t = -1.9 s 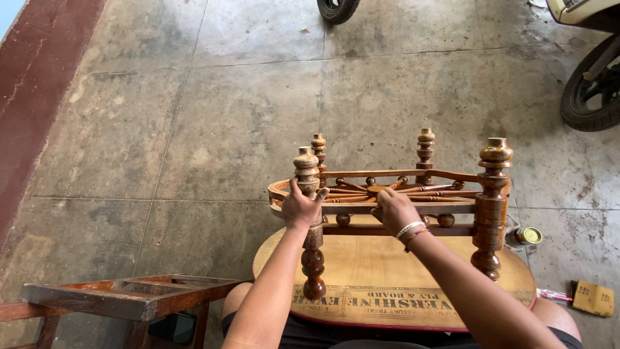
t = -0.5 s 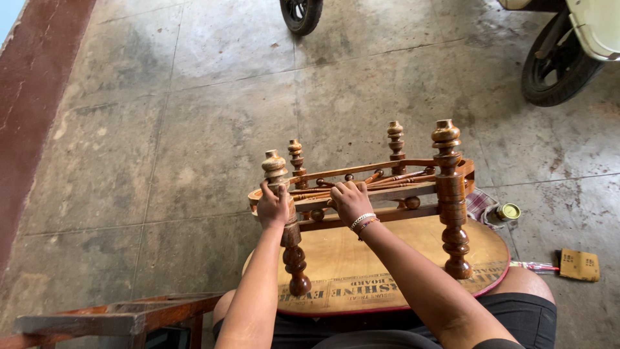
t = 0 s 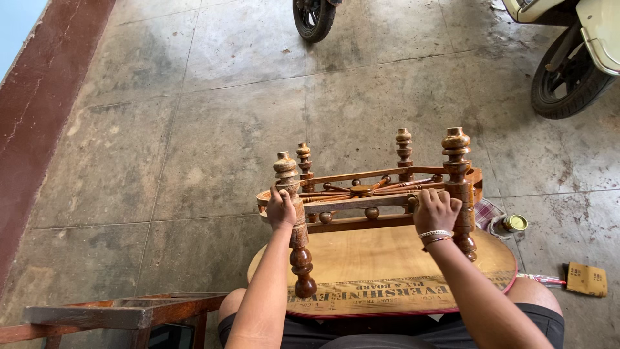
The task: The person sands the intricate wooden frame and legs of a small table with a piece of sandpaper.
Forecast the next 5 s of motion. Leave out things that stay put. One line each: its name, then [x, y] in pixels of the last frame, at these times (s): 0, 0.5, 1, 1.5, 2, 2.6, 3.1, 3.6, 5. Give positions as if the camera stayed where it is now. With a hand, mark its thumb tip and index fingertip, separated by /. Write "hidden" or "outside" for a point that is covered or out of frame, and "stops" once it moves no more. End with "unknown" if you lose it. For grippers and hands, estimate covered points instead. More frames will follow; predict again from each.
small piece of sandpaper: [433, 195] [436, 191] [419, 187] [442, 190] [438, 200] [438, 198] [411, 194] [315, 199] [349, 226]
left hand: [283, 190]/[280, 182] [287, 190]/[276, 182] [288, 189]/[276, 185] [289, 188]/[275, 184] [288, 187]/[274, 183] [293, 185]/[275, 183] [296, 186]/[279, 183] stops
right hand: [422, 199]/[419, 201] [422, 196]/[422, 195] [409, 189]/[408, 187] [438, 195]/[435, 188] [432, 198]/[432, 199] [434, 202]/[433, 204] [410, 194]/[401, 185] [306, 226]/[313, 208] [350, 239]/[341, 226]

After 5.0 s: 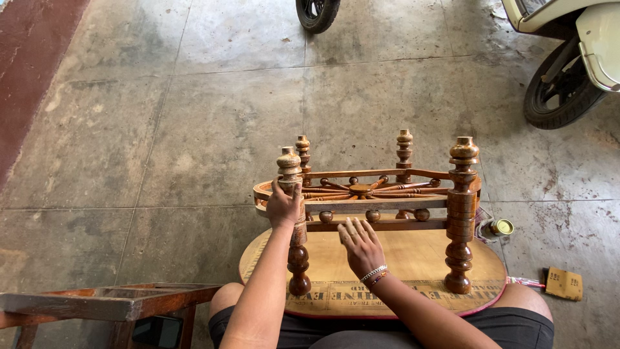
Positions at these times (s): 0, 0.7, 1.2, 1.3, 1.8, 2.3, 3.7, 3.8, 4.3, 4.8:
small piece of sandpaper: [349, 225] [323, 225] [322, 226] [316, 223] [358, 220] [338, 220] [326, 217] [326, 217] [332, 222] [331, 220]
right hand: [349, 238]/[341, 224] [323, 226]/[319, 215] [322, 233]/[316, 221] [318, 231]/[317, 223] [353, 225]/[351, 215] [338, 223]/[337, 220] [329, 225]/[337, 220] [327, 227]/[334, 221] [339, 221]/[338, 219] [333, 218]/[340, 220]

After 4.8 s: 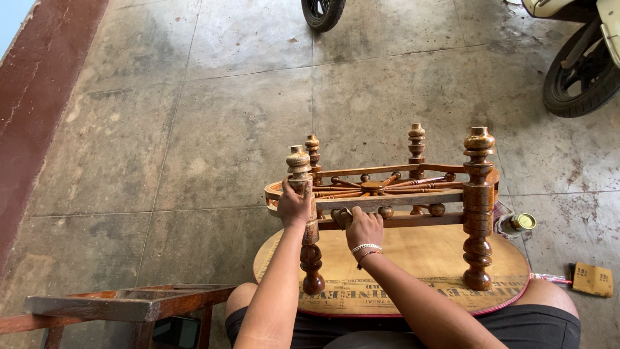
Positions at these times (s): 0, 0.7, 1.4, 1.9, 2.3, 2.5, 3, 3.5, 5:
small piece of sandpaper: [344, 218] [343, 215] [344, 218] [342, 218] [330, 219] [328, 214] [325, 216] [384, 220] [402, 211]
right hand: [346, 217]/[353, 218] [348, 217]/[352, 216] [346, 222]/[348, 218] [337, 215]/[347, 219] [337, 217]/[338, 218] [338, 212]/[337, 213] [328, 215]/[332, 216] [382, 214]/[396, 219] [405, 205]/[409, 212]

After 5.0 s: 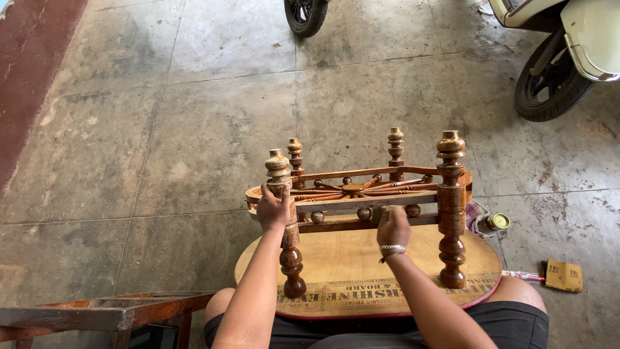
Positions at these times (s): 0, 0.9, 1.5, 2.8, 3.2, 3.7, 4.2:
small wooden table with turned legs: [364, 232] [364, 234] [365, 240] [370, 228] [381, 231] [381, 232] [376, 228]
small piece of sandpaper: [382, 213] [405, 222] [402, 265] [363, 205] [368, 205] [368, 218] [368, 212]
left hand: [288, 185]/[269, 180] [288, 185]/[273, 185] [326, 248]/[297, 227] [369, 207]/[357, 204] [370, 218]/[375, 211] [360, 219]/[364, 214] [360, 219]/[367, 214]
right hand: [384, 207]/[388, 213] [408, 225]/[414, 228] [406, 266]/[404, 265] [394, 283]/[400, 279] [398, 285]/[404, 284] [398, 288]/[404, 285] [395, 264]/[402, 248]

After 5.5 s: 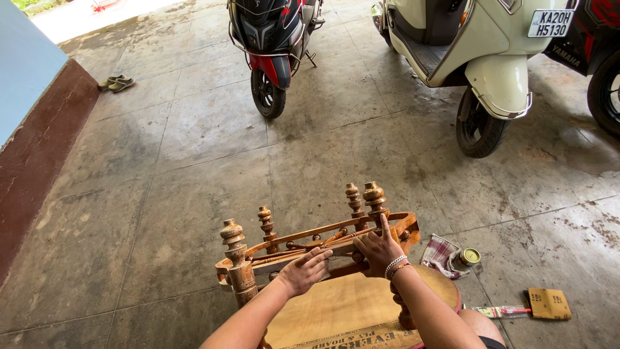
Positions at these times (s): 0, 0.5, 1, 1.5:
left hand: [319, 274]/[322, 265] [333, 285]/[315, 270] [322, 287]/[317, 267] [320, 278]/[319, 269]

